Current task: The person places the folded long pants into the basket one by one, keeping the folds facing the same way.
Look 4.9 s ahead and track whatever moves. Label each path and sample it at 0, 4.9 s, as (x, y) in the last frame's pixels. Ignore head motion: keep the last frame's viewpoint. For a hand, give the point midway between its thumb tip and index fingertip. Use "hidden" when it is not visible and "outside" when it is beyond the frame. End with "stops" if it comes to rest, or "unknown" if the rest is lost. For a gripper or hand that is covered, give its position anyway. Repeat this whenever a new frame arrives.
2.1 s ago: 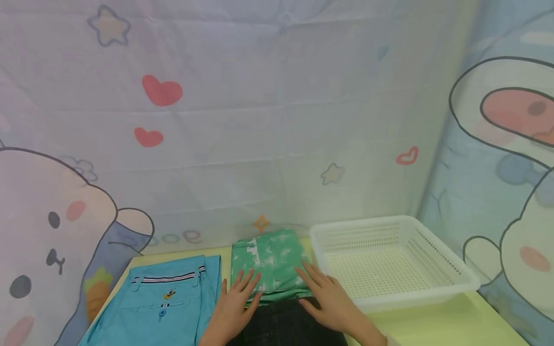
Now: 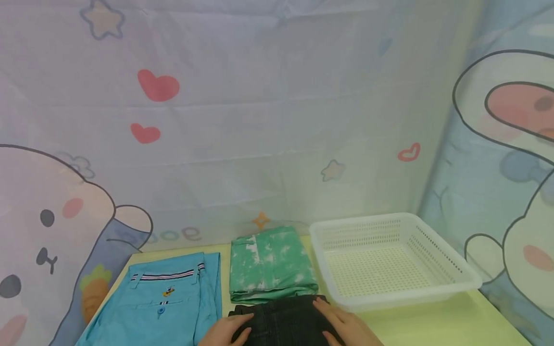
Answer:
right hand: (313, 307) (329, 324)

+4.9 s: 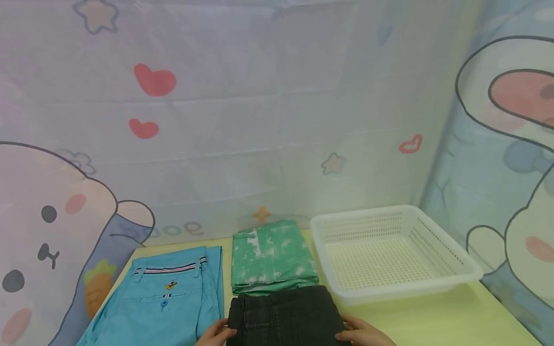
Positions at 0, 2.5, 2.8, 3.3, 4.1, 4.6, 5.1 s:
folded black pants: (286, 321) (283, 316) (282, 314) (283, 309) (285, 305) (287, 301) (291, 298)
right hand: (329, 316) (322, 312) (320, 305) (320, 306) (322, 301) (326, 297) (326, 292)

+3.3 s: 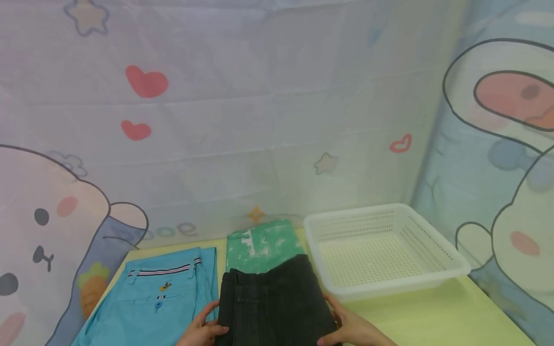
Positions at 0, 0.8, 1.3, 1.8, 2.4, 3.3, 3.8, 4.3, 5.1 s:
folded black pants: (277, 308) (279, 303) (281, 300) (284, 297) (287, 291) (299, 284) (305, 280) (312, 275) (329, 267)
left hand: (229, 303) (232, 300) (235, 294) (237, 291) (242, 286) (251, 277) (255, 273) (260, 271) (276, 265)
right hand: (313, 303) (315, 299) (320, 295) (319, 290) (324, 284) (338, 276) (343, 273) (351, 270) (370, 264)

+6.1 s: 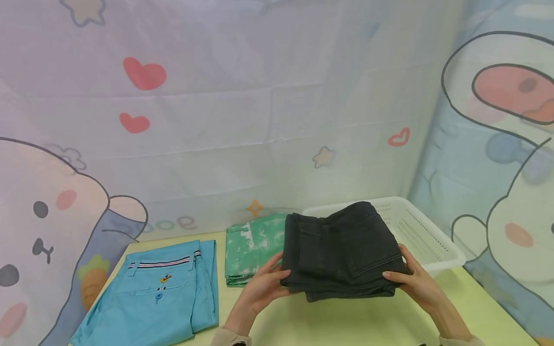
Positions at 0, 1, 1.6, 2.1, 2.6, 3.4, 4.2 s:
folded black pants: (343, 252) (355, 247) (362, 244) (365, 241) (371, 238) (376, 235) (377, 237)
left hand: (286, 253) (298, 250) (305, 249) (309, 247) (316, 243) (324, 239) (328, 237)
right hand: (378, 250) (390, 246) (396, 242) (396, 242) (403, 235) (403, 233) (405, 231)

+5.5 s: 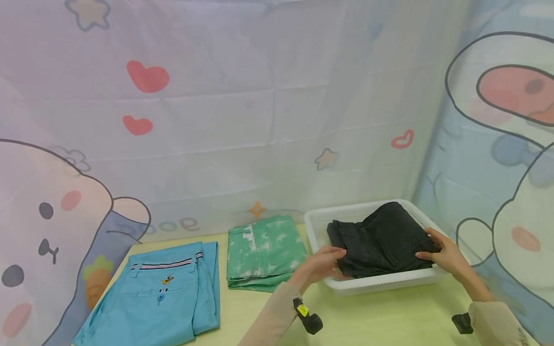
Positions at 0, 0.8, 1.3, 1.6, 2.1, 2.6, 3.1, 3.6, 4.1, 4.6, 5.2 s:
left hand: (340, 246) (344, 250) (345, 251) (348, 250) (356, 253) (361, 255) (362, 261) (361, 257) (356, 261) (347, 269) (336, 280)
right hand: (408, 237) (406, 242) (409, 243) (408, 243) (395, 246) (392, 244) (390, 251) (390, 244) (383, 243) (371, 248) (356, 253)

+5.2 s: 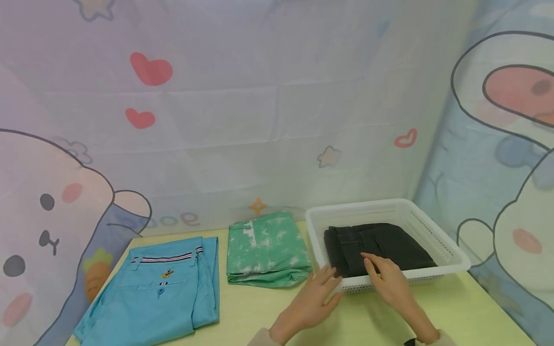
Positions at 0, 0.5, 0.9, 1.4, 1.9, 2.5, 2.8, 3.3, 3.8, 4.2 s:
left hand: (336, 277) (323, 275) (310, 271) (296, 262) (288, 256) (280, 252) (272, 249) (258, 245) (249, 245) (244, 246)
right hand: (356, 252) (347, 254) (336, 258) (325, 258) (311, 255) (302, 251) (295, 249) (290, 248) stops

